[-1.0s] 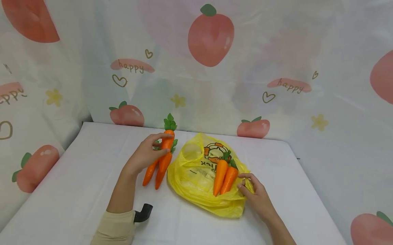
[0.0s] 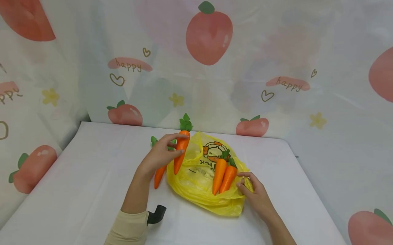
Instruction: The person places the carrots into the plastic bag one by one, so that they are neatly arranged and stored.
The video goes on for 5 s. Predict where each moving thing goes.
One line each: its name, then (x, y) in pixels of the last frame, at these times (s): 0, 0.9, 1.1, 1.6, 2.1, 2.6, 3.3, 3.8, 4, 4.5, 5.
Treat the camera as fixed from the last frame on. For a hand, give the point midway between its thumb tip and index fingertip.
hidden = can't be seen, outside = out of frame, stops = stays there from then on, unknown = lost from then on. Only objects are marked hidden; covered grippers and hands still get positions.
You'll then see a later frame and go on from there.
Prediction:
orange toy carrot with green leaves: (181, 149) (194, 153) (197, 154) (206, 157) (211, 160) (215, 163) (217, 169) (214, 170) (210, 171) stops
left hand: (193, 145) (207, 149) (210, 150) (218, 153) (224, 156) (227, 160) (229, 165) (225, 165) (223, 165) (220, 167) (220, 169)

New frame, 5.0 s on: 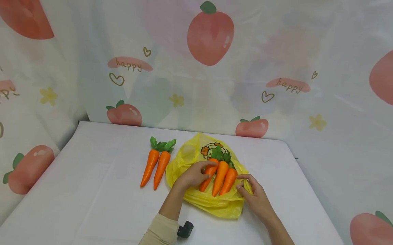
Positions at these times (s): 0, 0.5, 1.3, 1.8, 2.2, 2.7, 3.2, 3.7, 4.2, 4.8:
left hand: (221, 170) (221, 170) (221, 171) (220, 169) (220, 168) (220, 162) (222, 161) (218, 157) (208, 156) (198, 153)

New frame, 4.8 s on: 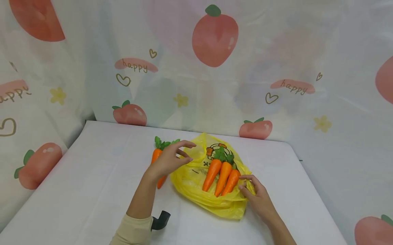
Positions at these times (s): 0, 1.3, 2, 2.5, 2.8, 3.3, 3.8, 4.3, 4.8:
orange toy carrot with green leaves: (155, 157) (155, 157) (155, 157) (155, 157) (155, 157) (153, 166) (154, 166) (153, 166) (151, 162)
left hand: (202, 153) (170, 152) (161, 153) (164, 155) (166, 156) (168, 159) (168, 160) (168, 161) (165, 157)

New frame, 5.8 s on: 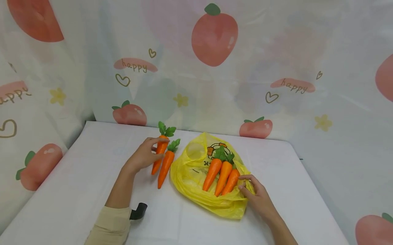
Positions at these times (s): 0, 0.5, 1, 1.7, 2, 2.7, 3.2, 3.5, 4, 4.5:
orange toy carrot with green leaves: (160, 153) (166, 151) (173, 149) (182, 151) (186, 151) (199, 154) (208, 159) (213, 164) (212, 165) (205, 163)
left hand: (173, 148) (181, 147) (188, 146) (197, 146) (200, 147) (214, 151) (223, 157) (228, 162) (226, 162) (219, 160)

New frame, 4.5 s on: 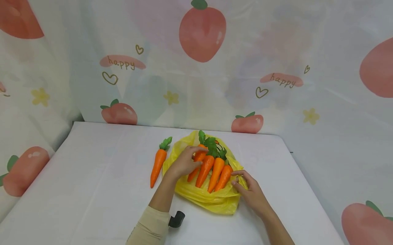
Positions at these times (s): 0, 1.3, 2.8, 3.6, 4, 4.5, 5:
left hand: (212, 157) (209, 158) (208, 158) (209, 156) (207, 153) (197, 149) (184, 145)

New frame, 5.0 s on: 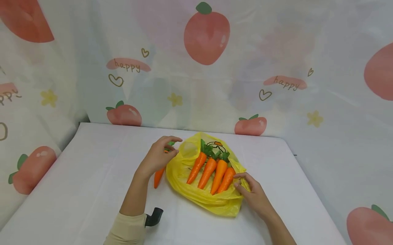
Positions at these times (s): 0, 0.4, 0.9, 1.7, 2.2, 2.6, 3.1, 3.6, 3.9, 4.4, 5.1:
orange toy carrot with green leaves: (158, 176) (158, 176) (158, 176) (158, 176) (161, 166) (161, 166) (161, 165) (157, 163) stops
left hand: (187, 146) (179, 147) (170, 149) (170, 155) (173, 158) (174, 159) (174, 160) (171, 158) (170, 156) (169, 154) (169, 153)

